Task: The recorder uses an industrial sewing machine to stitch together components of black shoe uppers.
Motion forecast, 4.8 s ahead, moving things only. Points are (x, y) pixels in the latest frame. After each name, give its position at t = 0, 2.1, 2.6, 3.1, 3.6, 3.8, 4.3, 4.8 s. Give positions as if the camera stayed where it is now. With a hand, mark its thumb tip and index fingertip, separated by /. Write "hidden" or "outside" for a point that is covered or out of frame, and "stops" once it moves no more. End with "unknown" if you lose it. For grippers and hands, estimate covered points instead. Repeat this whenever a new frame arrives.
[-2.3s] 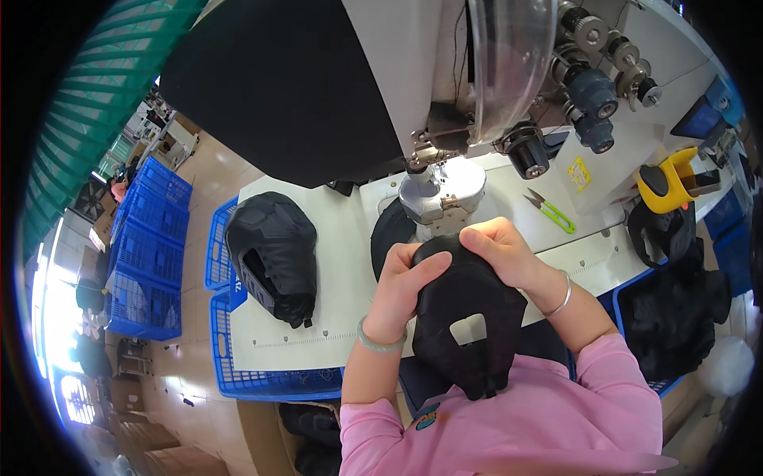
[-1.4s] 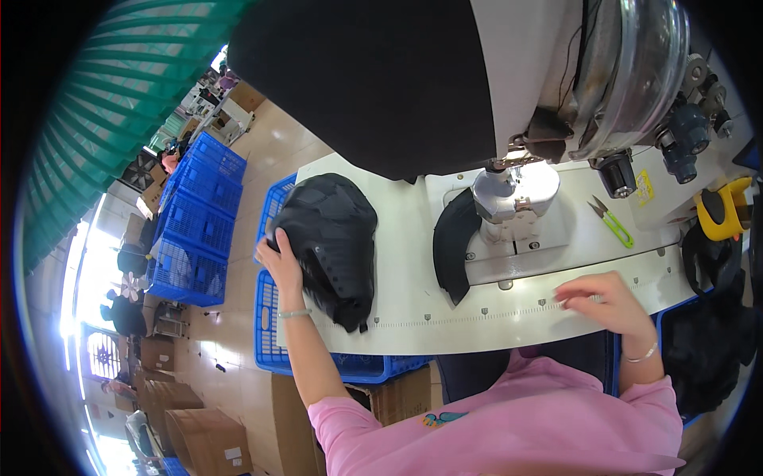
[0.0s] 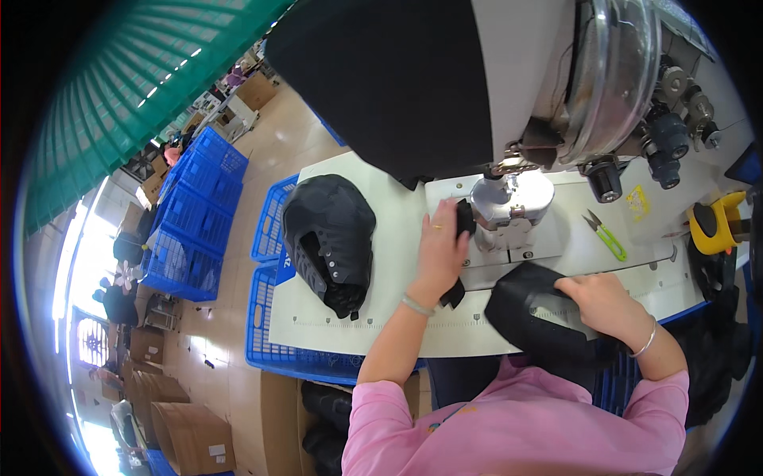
black shoe upper: (542, 317) (537, 242) (541, 254) (536, 239) (560, 219) (548, 227) (547, 239) (547, 246)
curved black textured strip: (459, 244) (509, 212) (511, 244) (504, 240) (499, 239) (481, 245) (501, 246) (516, 247)
left hand: (460, 233)/(448, 199) (498, 236)/(506, 217) (491, 227)/(495, 213) (491, 233)/(499, 214) (482, 221)/(493, 201) (472, 223)/(486, 207) (488, 232)/(495, 214) (472, 252)/(496, 216)
right hand: (586, 301)/(568, 289) (574, 235)/(543, 218) (560, 231)/(527, 218) (563, 230)/(530, 217) (522, 258)/(518, 215) (524, 257)/(516, 216) (525, 249)/(520, 216) (538, 240)/(540, 210)

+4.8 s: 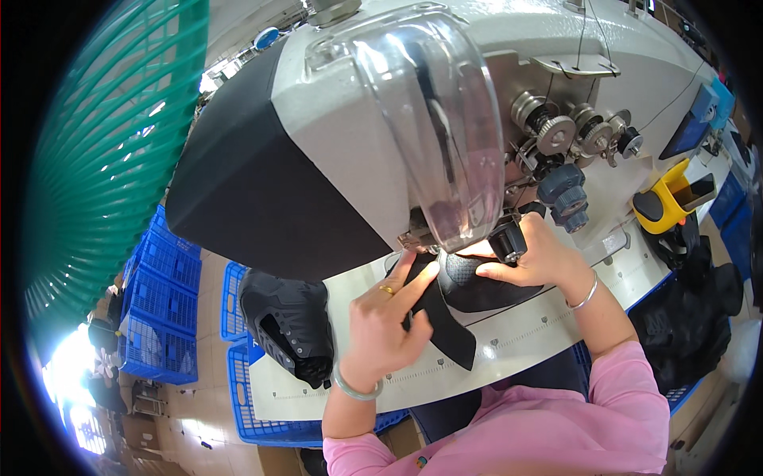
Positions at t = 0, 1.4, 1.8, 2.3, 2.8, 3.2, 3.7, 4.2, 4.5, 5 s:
black shoe upper: (489, 283) (485, 270) (484, 269) (488, 270) (486, 261) (526, 221) (528, 222) (525, 222) (527, 226) (524, 235)
curved black textured strip: (439, 313) (467, 301) (469, 298) (469, 288) (470, 282) (467, 282) (466, 274) (463, 282) stops
left hand: (417, 307)/(431, 269) (424, 302)/(439, 274) (427, 297)/(442, 270) (428, 289)/(438, 264) (430, 291)/(441, 268) (426, 292)/(438, 264) (434, 284)/(439, 265) (432, 296)/(440, 268) (429, 293)/(438, 264) (435, 273)/(430, 260)
right hand: (480, 278)/(477, 249) (487, 296)/(469, 286) (480, 290)/(469, 277) (479, 276)/(461, 271) (476, 273)/(458, 261) (478, 280)/(459, 264) (479, 279)/(463, 268) (489, 284)/(454, 271) (482, 289)/(458, 271) (474, 289)/(452, 269)

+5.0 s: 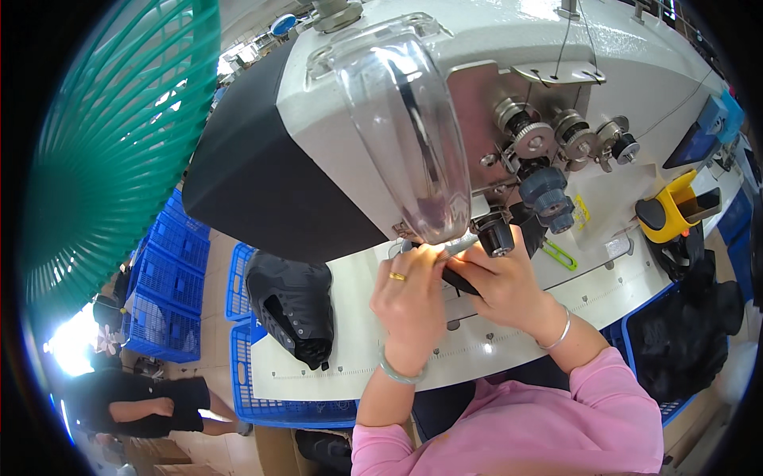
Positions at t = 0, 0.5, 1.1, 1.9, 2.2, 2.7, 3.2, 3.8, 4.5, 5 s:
left hand: (435, 265)/(432, 252) (428, 287)/(440, 265) (426, 281)/(436, 263) (425, 287)/(437, 267) (422, 284)/(433, 267) (427, 275)/(434, 257) (425, 284)/(435, 271) (420, 280)/(434, 261) (430, 262)/(433, 247) (418, 285)/(432, 264)
right hand: (473, 283)/(452, 263) (481, 294)/(456, 276) (465, 292)/(456, 274) (484, 293)/(455, 276) (481, 293)/(457, 275) (459, 291)/(448, 271) (480, 297)/(462, 281) (475, 289)/(468, 283) (454, 294)/(447, 271) (480, 292)/(461, 278)

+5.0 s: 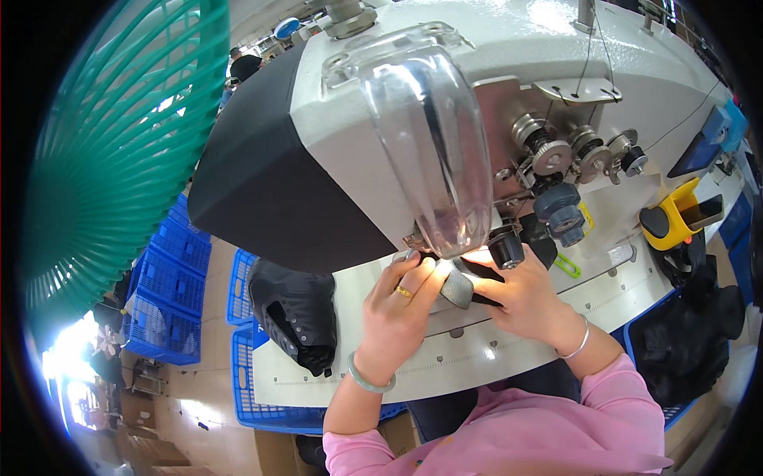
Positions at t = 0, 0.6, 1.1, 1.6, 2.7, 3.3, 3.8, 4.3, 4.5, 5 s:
black shoe upper: (534, 246) (529, 247) (533, 249) (530, 249) (511, 257) (517, 262) (521, 259) (523, 263) (522, 262) (518, 258)
curved black textured strip: (454, 287) (444, 272) (454, 280) (454, 275) (447, 266) (446, 267) (441, 263) (445, 264) (443, 261) (441, 256)
left hand: (424, 292)/(438, 271) (426, 275)/(430, 261) (433, 286)/(443, 270) (430, 287)/(442, 266) (430, 283)/(437, 267) (432, 284)/(441, 268) (424, 276)/(431, 263) (429, 277)/(436, 267) (425, 278)/(434, 266) (425, 263)/(428, 253)
right hand: (485, 298)/(467, 285) (464, 293)/(454, 272) (483, 297)/(465, 279) (476, 303)/(463, 277) (491, 283)/(483, 255) (480, 293)/(467, 256) (474, 289)/(467, 257) (471, 288)/(466, 257) (470, 286)/(467, 255) (467, 277)/(473, 259)

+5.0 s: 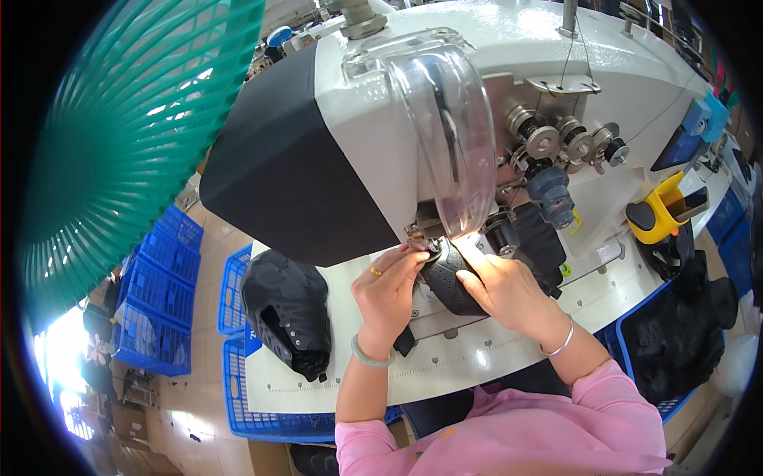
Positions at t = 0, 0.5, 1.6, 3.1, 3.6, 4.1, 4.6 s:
black shoe upper: (509, 257) (513, 255) (474, 245) hidden (383, 312) (456, 349) (465, 355)
curved black textured strip: (434, 257) (435, 256) (433, 257) hidden hidden (445, 301) (444, 302)
left hand: (419, 264)/(422, 254) (420, 269)/(425, 257) (427, 279)/(423, 260) (395, 223)/(385, 200) (342, 279)/(332, 278) (418, 303)/(427, 328) (433, 311)/(447, 317)
right hand: (460, 278)/(465, 260) (462, 274)/(470, 265) (462, 255)/(453, 233) (481, 220)/(482, 215) (428, 291)/(413, 267) (456, 303)/(441, 317) (462, 292)/(457, 318)

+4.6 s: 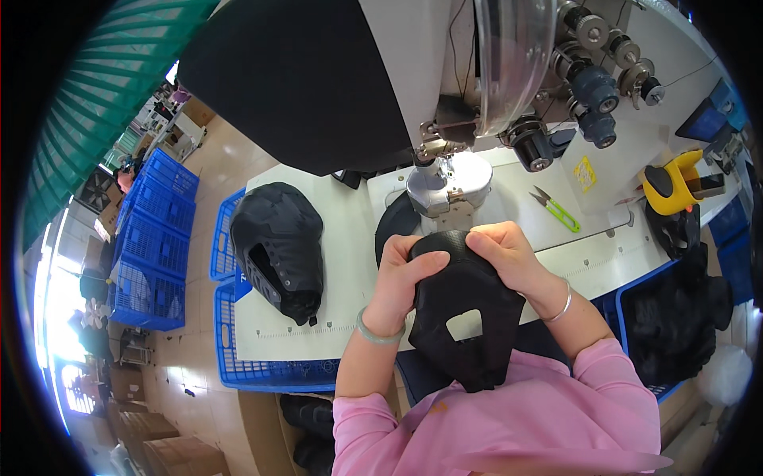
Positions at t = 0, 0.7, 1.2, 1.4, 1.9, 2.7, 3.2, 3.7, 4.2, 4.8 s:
black shoe upper: (466, 302) (467, 321) (467, 320) (464, 317) (405, 329) (415, 345) (411, 347) (405, 345) (405, 348) (411, 345)
curved black textured strip: (447, 242) (466, 270) (437, 275) (437, 266) (418, 253) (425, 251) (421, 253) (418, 254) (419, 255) (426, 253)
left hand: (435, 251)/(450, 259) (449, 277)/(455, 291) (422, 312)/(424, 260) (440, 327)/(411, 259) (410, 315)/(451, 278) (426, 328)/(479, 293) (423, 324)/(478, 297) (413, 315)/(480, 296) (416, 318)/(483, 298) (424, 321)/(479, 296)
right hand: (467, 232)/(460, 262) (477, 307)/(469, 292) (480, 314)/(475, 299) (469, 292)/(461, 272) (449, 266)/(440, 227) (449, 260)/(434, 252) (448, 264)/(432, 256) (448, 267)/(434, 261) (450, 268)/(436, 264) (454, 264)/(437, 258)

